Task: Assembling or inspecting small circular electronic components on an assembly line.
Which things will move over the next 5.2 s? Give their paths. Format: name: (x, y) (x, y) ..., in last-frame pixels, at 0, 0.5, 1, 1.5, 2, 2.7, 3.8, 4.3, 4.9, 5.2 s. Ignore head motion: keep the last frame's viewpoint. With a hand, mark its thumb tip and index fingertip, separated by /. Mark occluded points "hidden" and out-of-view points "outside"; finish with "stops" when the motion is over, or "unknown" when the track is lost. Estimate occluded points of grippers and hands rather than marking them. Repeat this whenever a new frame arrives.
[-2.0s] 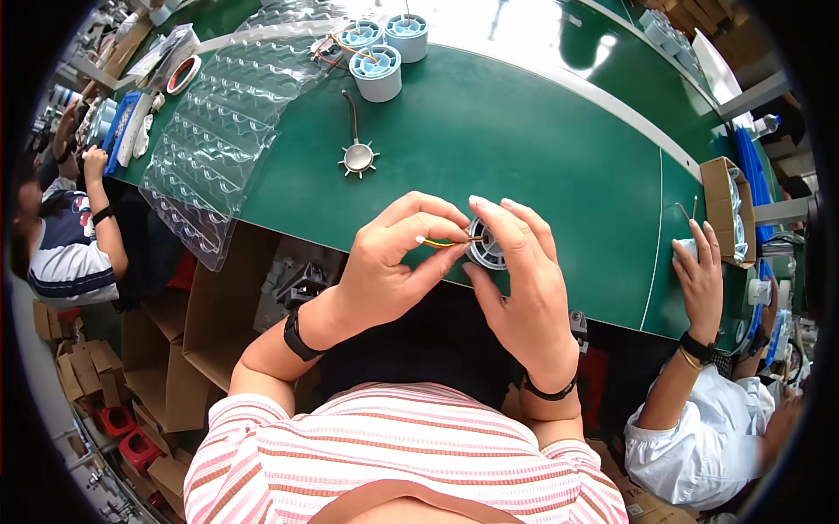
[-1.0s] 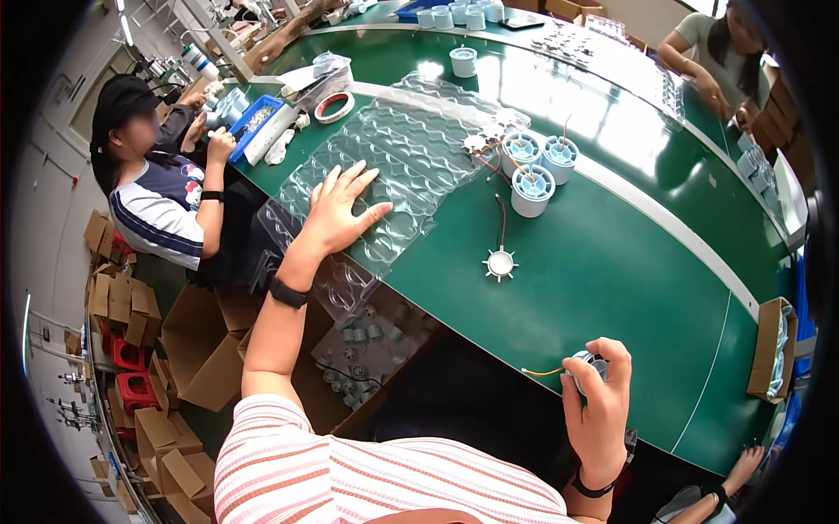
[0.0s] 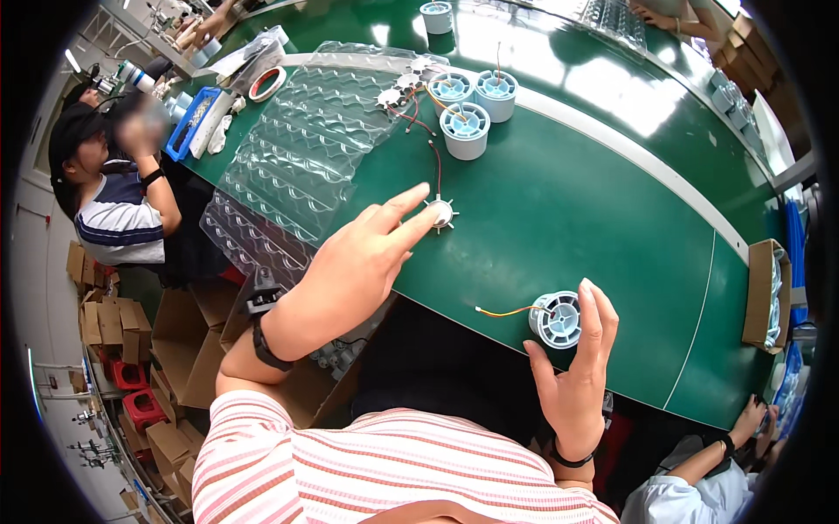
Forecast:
light blue cylindrical fan housing: (557, 320) (557, 320) (557, 320) (557, 320) (556, 319) (553, 326) (685, 310) stops
spoked metal disc with red wire: (440, 214) (453, 233) (569, 348) (571, 345) (566, 324) (556, 324) (699, 313) stops
light blue cylindrical fan housing: (464, 130) (464, 130) (464, 130) (464, 130) (464, 130) (464, 130) (494, 176) (555, 310) stops
left hand: (410, 253)/(435, 207) (443, 254)/(469, 206) (524, 360)/(567, 320) (534, 336)/(553, 326) (523, 308)/(532, 303) (518, 319)/(524, 316) (482, 169)/(485, 149) (531, 284)/(537, 278) (511, 272)/(511, 266) (423, 452)/(458, 421)
right hand: (536, 345)/(580, 286) (563, 366)/(612, 327) (555, 369)/(580, 324) (551, 373)/(580, 340) (565, 342)/(577, 313) (559, 353)/(562, 322) (619, 350)/(649, 320) (531, 325)/(565, 272) (527, 320)/(539, 278) (534, 318)/(537, 283)

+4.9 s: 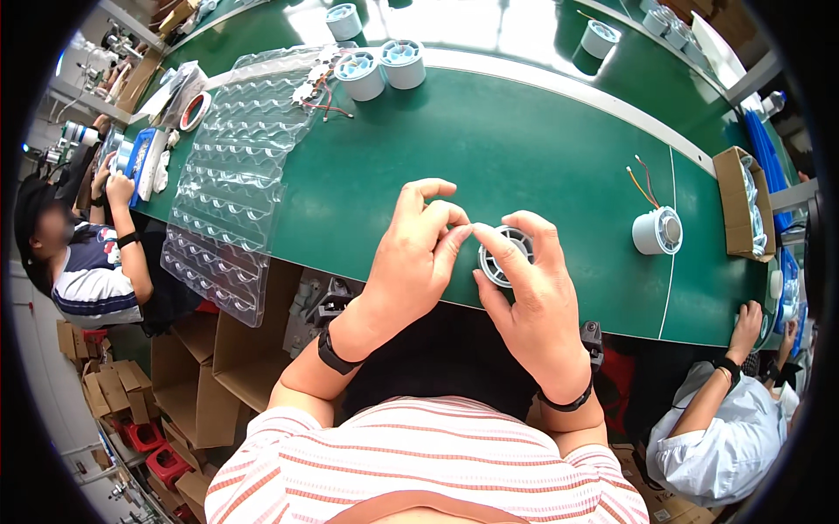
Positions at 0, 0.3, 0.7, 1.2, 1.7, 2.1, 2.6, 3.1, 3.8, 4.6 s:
light blue cylindrical fan housing: (505, 255) (504, 261) (507, 258) (507, 258) (507, 258) (507, 258) (512, 257) (515, 259) (692, 233) (717, 237)
spoked metal disc with red wire: (303, 94) (303, 94) (303, 94) (274, 106) (378, 236) (495, 286) (520, 258) (517, 261) (648, 246) (726, 236)
light blue cylindrical fan housing: (599, 39) (599, 39) (599, 39) (599, 39) (599, 39) (599, 39) (599, 39) (599, 39) (599, 39) (736, 144)
left hand: (458, 232)/(456, 225) (399, 432)/(424, 394) (279, 130)/(282, 120) (291, 104)/(295, 104) (348, 218)/(355, 213) (457, 260)/(462, 256) (484, 237)/(491, 240) (485, 252)/(485, 248) (414, 245)/(414, 230) (399, 257)/(401, 240)
right hand: (486, 276)/(484, 230) (493, 273)/(485, 236) (506, 289)/(540, 216) (536, 296)/(568, 236) (507, 311)/(507, 281) (495, 312)/(502, 273) (524, 290)/(527, 253) (524, 294)/(526, 259) (674, 232)/(696, 206) (726, 142)/(738, 132)

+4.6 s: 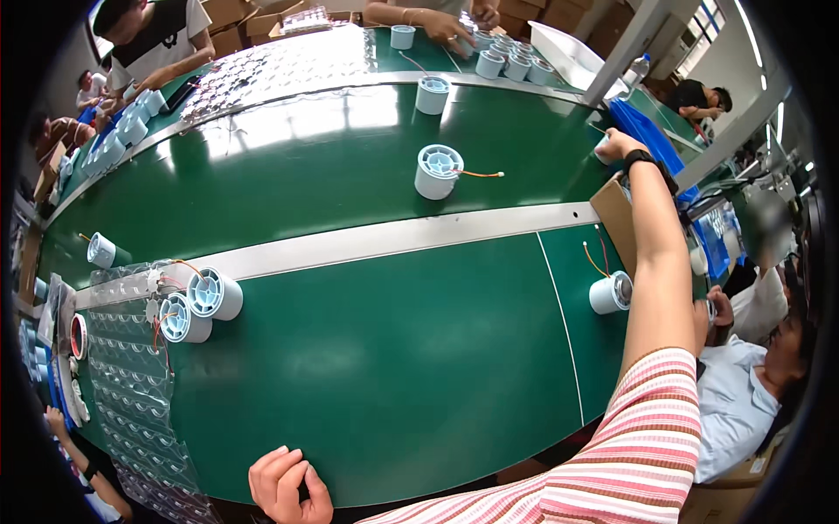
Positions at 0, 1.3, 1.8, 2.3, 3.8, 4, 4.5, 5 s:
light blue cylindrical fan housing: (604, 151) (257, 369) (262, 350) (262, 350) (262, 350) (262, 350) (291, 353) (369, 443)
light blue cylindrical fan housing: (438, 172) (222, 378) (208, 392) stops
spoked metal disc with red wire: hidden (142, 330) (142, 330) (142, 330) (148, 280) (151, 309) (269, 425) (264, 468)
spoked metal disc with red wire: hidden (139, 306) (139, 306) (139, 306) (148, 257) (137, 288) (274, 388) (267, 419)
left hand: (302, 471)/(294, 462) (339, 494)/(333, 495) outside (167, 397)/(149, 378) (135, 260)/(141, 252) (121, 293)/(130, 284) (252, 381)/(245, 358) (363, 493)/(352, 480)
right hand: (590, 147)/(600, 128) (274, 372)/(202, 333) (311, 371)/(261, 284) (308, 369)/(295, 272) (310, 377)/(283, 292) (309, 372)/(285, 287) (316, 364)/(284, 328) (378, 446)/(348, 420)

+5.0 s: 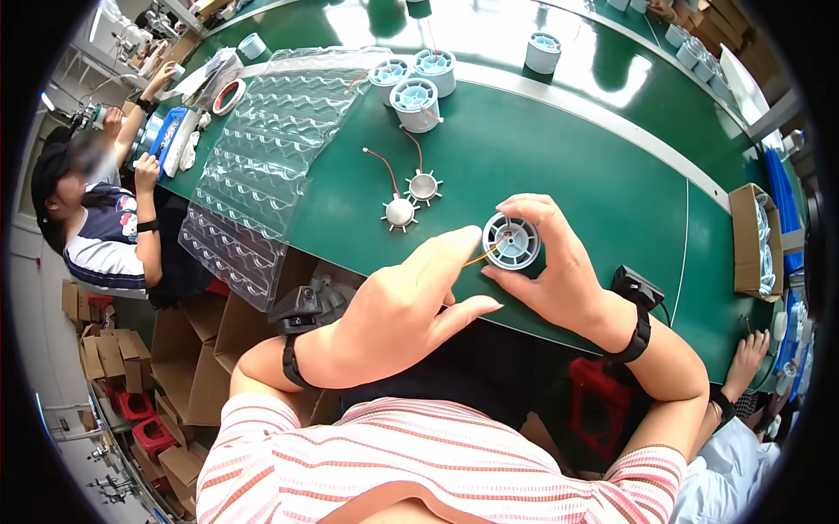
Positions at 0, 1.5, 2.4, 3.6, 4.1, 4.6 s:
light blue cylindrical fan housing: (511, 242) (522, 280) (527, 272) (527, 272) (524, 276) (525, 278)
spoked metal disc with red wire: (399, 212) (400, 222) (386, 217) (549, 285) (528, 268) (526, 272)
left hand: (473, 291)/(478, 265) (393, 247)/(405, 213) (408, 243)/(402, 204) (501, 282)/(522, 266) (491, 264)/(492, 260) (492, 274)/(486, 274)
right hand: (500, 269)/(506, 211) (500, 295)/(494, 267) (505, 293)/(506, 232) (543, 316)/(559, 277) (532, 300)/(533, 272) (533, 303)/(534, 277)

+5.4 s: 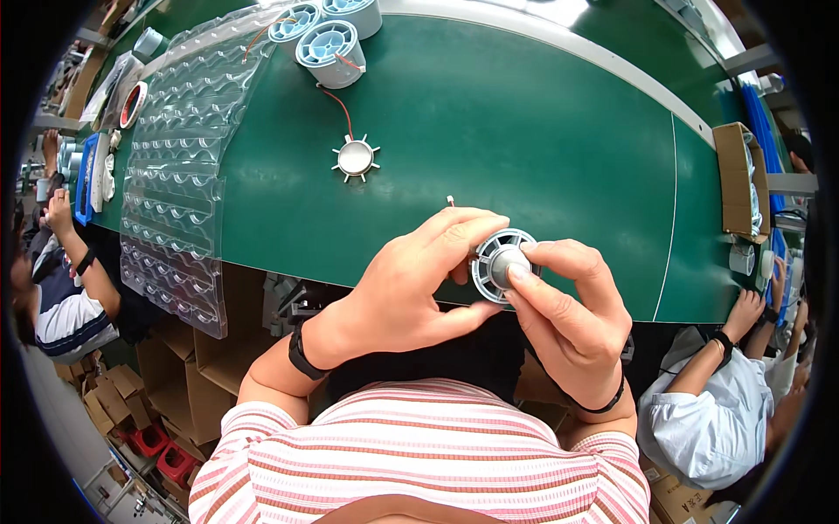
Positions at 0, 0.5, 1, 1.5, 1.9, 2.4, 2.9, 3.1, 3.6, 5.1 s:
light blue cylindrical fan housing: (505, 266) (508, 270) (568, 230) (671, 189) stops
light blue cylindrical fan housing: (330, 54) (330, 54) (330, 54) (330, 54) (347, 59) (427, 202) (480, 251) (480, 261) (483, 267) (483, 267)
spoked metal disc with red wire: (510, 267) (512, 272) (582, 229) (646, 205) (685, 190) stops
spoked metal disc with red wire: (355, 157) (355, 157) (355, 157) (355, 157) (325, 148) (313, 147) (313, 147) (313, 147) (327, 158) (505, 341)
left hand: (489, 288)/(497, 238) (495, 298)/(510, 227) (466, 275)/(475, 222) (353, 188)/(344, 150) (360, 194)/(351, 153) (417, 257)/(421, 212) (418, 267)/(429, 254) (420, 255)/(427, 239) (333, 160)/(310, 129) (458, 320)/(481, 309)
right hand: (517, 291)/(513, 269) (515, 304)/(514, 271) (560, 253)/(577, 204) (512, 93)/(484, 56) (381, 73)/(373, 54) (450, 235)/(446, 179) (460, 267)/(453, 218) (460, 280)/(453, 259) (447, 290)/(449, 255) (509, 346)/(525, 285)

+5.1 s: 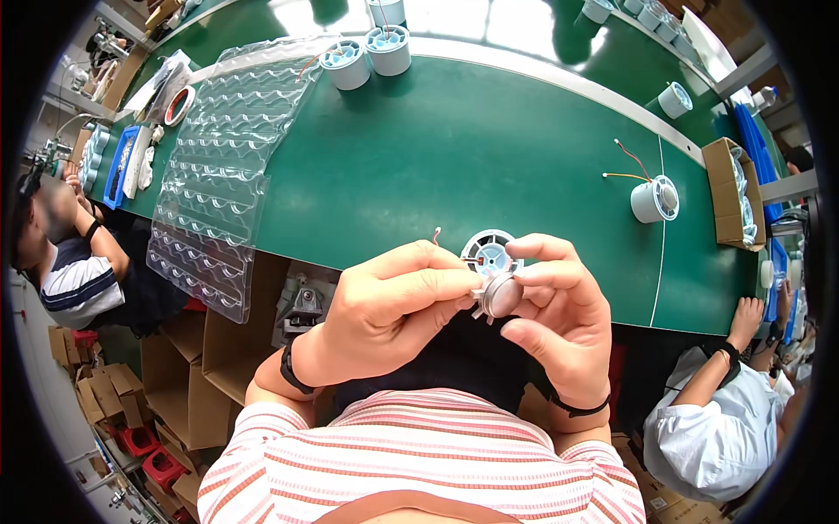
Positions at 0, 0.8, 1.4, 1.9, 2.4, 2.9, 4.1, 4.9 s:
light blue cylindrical fan housing: (490, 255) (491, 264) (492, 268) (623, 191) (686, 206) stops
spoked metal disc with red wire: (502, 295) (499, 269) (500, 275) (580, 251) (646, 229) (694, 212) stops
light blue cylindrical fan housing: (387, 9) (387, 9) (387, 9) (387, 9) (387, 9) (486, 28) (411, 101) (411, 101)
light blue cylindrical fan housing: (674, 100) (674, 100) (674, 100) (674, 100) (674, 100) hidden hidden (728, 122)
left hand: (464, 299)/(483, 284) (452, 269)/(461, 262) (451, 274)/(458, 266) (406, 233)/(406, 221) (391, 229)/(391, 222) (392, 237)/(390, 236) (326, 282)/(325, 277) (321, 341)/(320, 340)
right hand: (508, 318)/(519, 261) (505, 289)/(503, 263) (489, 309)/(485, 267) (623, 202)/(634, 164) (585, 111)/(581, 101) (478, 48)/(500, 10) (748, 124)/(751, 120) (729, 127)/(733, 122)

